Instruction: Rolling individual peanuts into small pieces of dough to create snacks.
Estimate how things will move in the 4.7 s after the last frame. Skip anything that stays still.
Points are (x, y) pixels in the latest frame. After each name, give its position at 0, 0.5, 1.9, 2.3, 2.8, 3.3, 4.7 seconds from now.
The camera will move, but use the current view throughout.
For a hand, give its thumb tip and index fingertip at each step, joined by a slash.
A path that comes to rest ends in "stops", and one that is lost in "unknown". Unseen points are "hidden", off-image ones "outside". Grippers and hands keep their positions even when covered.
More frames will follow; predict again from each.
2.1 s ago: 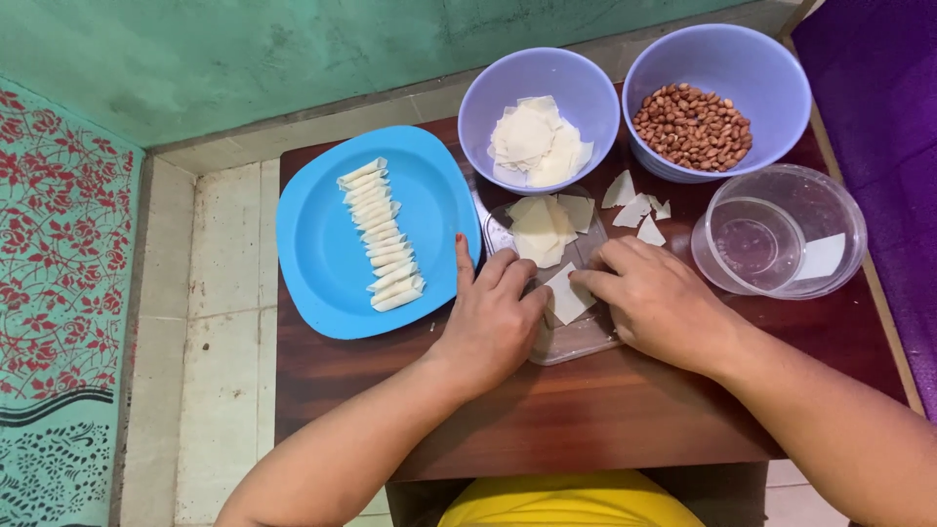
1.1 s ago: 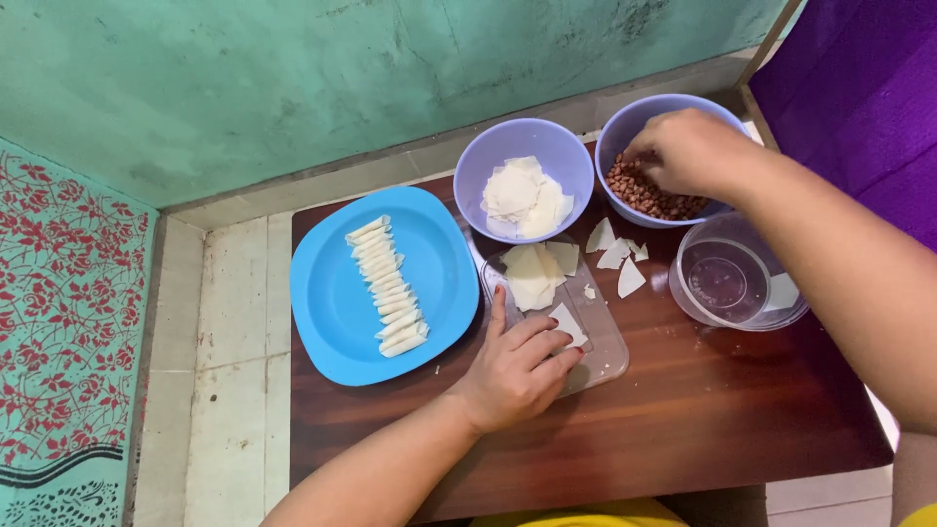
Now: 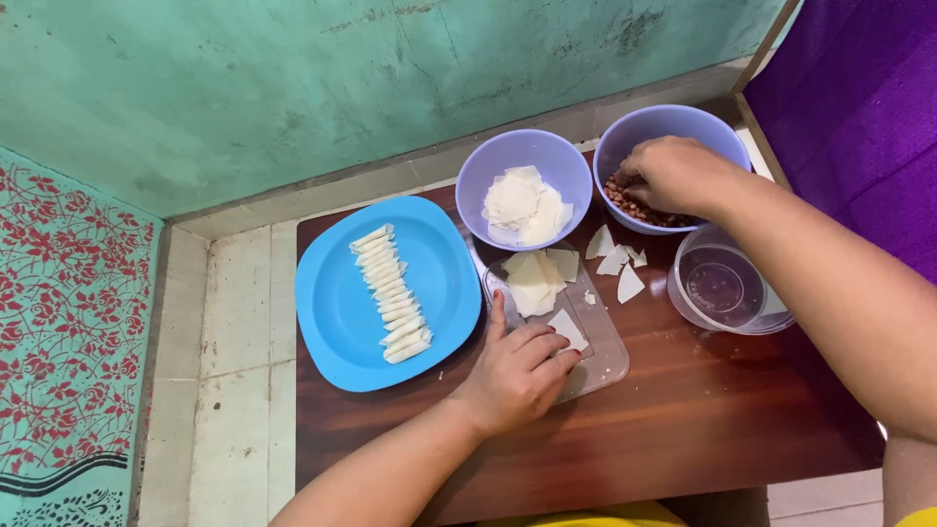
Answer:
pinch of reddish peanuts: hidden hidden hidden (659, 182) (570, 351) stops
right hand: (634, 193)/(617, 182) (634, 187)/(626, 184) (661, 198)/(652, 196) (667, 187)/(661, 182) (576, 353)/(584, 353) (581, 352)/(580, 347) (576, 356)/(574, 349)

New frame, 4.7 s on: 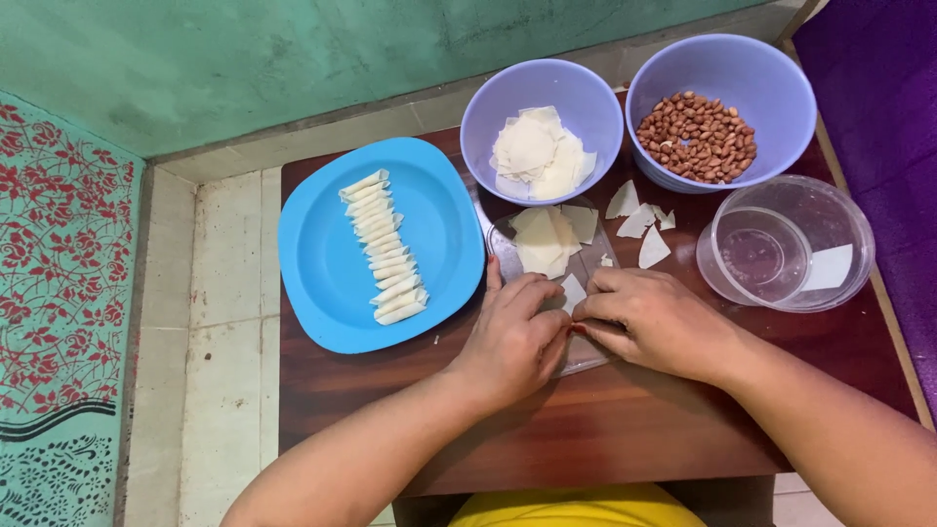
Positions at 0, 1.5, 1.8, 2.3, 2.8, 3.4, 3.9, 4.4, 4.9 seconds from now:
small white dough wrapper: (572, 294) (571, 294) (572, 293) (574, 293) (580, 310) (585, 317) (587, 313) (585, 313) (580, 303)
right hand: (586, 328)/(583, 321) (586, 323)/(590, 325) (587, 323)/(593, 326) (588, 325)/(589, 323) (599, 311)/(588, 313) (597, 306)/(584, 307) (604, 310)/(594, 306) (601, 322)/(593, 312) (592, 327)/(608, 326)

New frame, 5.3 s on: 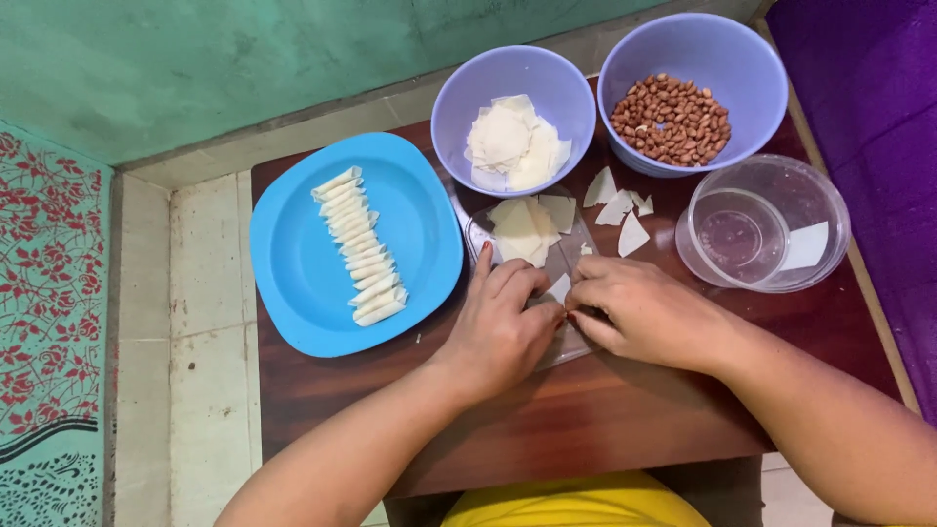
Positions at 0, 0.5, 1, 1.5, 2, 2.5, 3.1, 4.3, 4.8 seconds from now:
small white dough wrapper: (561, 291) (576, 303) (565, 290) (564, 289) (570, 294) (568, 293) (566, 294) (579, 304) (578, 303)
right hand: (575, 319)/(588, 317) (594, 293)/(571, 295) (579, 312)/(588, 308) (581, 310)/(589, 308) (582, 309)/(584, 301) (581, 310)/(589, 309) (580, 313)/(594, 312) (740, 218)/(760, 230) (735, 218)/(759, 230)

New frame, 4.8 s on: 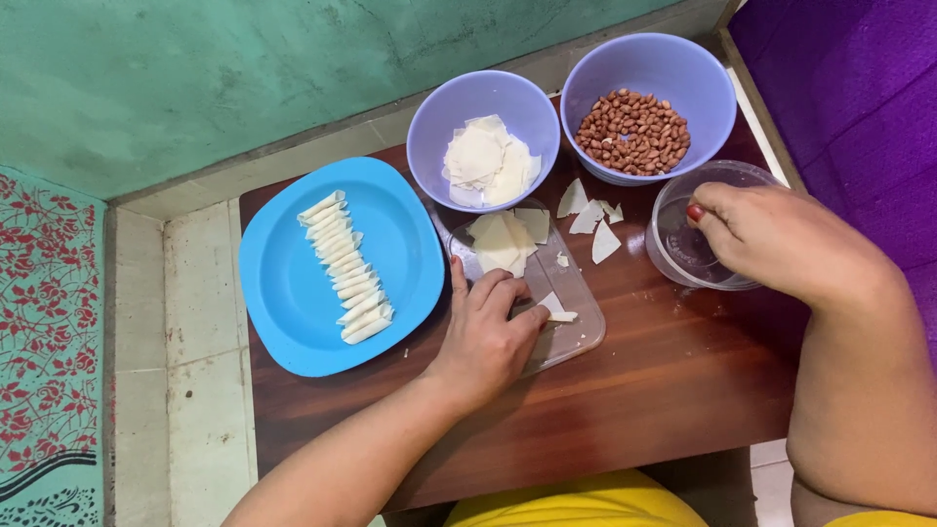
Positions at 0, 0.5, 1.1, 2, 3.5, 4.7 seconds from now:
small white dough wrapper: (556, 310) (557, 310) (551, 313) (553, 314) (549, 303) (520, 303)
left hand: (538, 318)/(541, 313) (535, 314)/(541, 314) (538, 316)/(544, 317) (538, 319)/(544, 314) (540, 305)/(534, 304) (503, 314)/(507, 318)
right hand: (699, 221)/(723, 231) (677, 254)/(639, 250) (575, 308)/(568, 310) (580, 304)/(562, 310) (561, 311)/(570, 305) (557, 320)/(537, 252)

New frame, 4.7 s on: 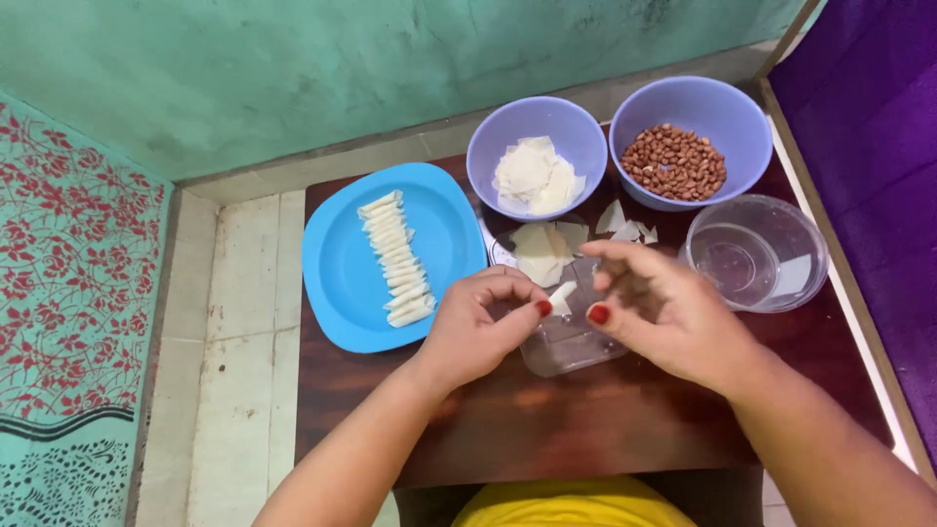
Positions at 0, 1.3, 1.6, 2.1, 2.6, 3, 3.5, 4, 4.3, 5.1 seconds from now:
small white dough wrapper: (559, 297) (560, 298) (562, 300) (558, 301) (554, 309) (551, 312) (547, 314) (550, 307) (552, 311) (541, 307)
left hand: (543, 306)/(546, 310) (557, 320)/(551, 287) (551, 312)/(556, 299) (547, 313)/(549, 300) (550, 315)/(552, 305) (550, 319)/(551, 314) (549, 318)/(550, 292) (545, 314)/(550, 300) (544, 318)/(551, 306) (539, 313)/(542, 298)
right hand: (592, 315)/(579, 254) (555, 310)/(558, 297) (548, 318)/(553, 305) (551, 337)/(545, 307) (554, 315)/(543, 306) (557, 321)/(550, 309) (559, 318)/(552, 306) (566, 308)/(560, 292) (564, 313)/(553, 297) (573, 311)/(561, 278)

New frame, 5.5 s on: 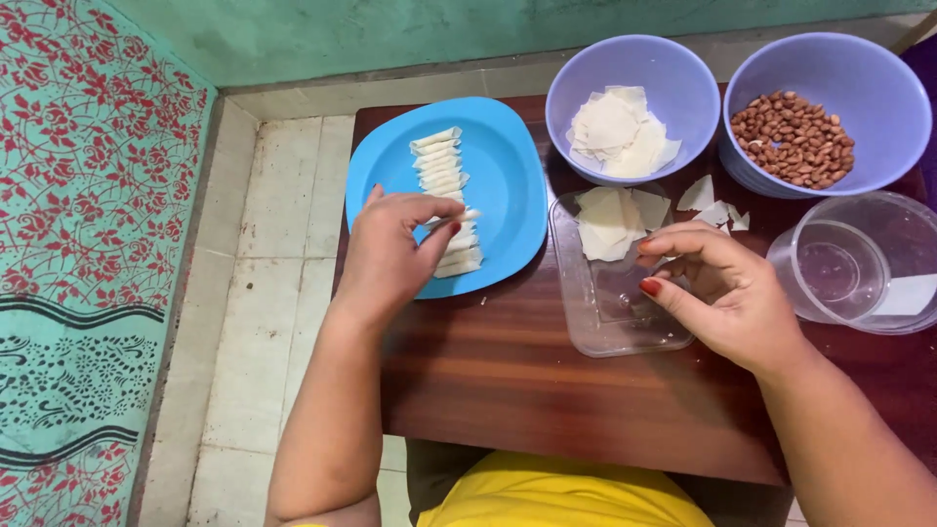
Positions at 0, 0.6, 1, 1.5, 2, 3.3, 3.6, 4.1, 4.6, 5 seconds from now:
thin pale dough piece: (605, 240) (605, 240) (605, 240) (605, 240) (605, 240) (622, 241) (628, 238) (637, 258) (627, 289) (626, 303)
left hand: (456, 224)/(464, 213) (457, 243)/(462, 237) (431, 241)/(463, 233) (416, 240)/(449, 224) (418, 236)/(447, 218) (594, 270)/(595, 254) (604, 256)/(599, 252) (614, 245)/(622, 241) (620, 275)/(630, 258) (615, 280)/(621, 270)
right hand: (652, 285)/(647, 253) (642, 290)/(636, 262) (663, 271)/(660, 251) (661, 271)/(655, 258) (656, 273)/(652, 263) (678, 237)/(681, 242) (676, 232)/(677, 241) (665, 254)/(664, 208) (636, 286)/(633, 236) (637, 289)/(627, 254)

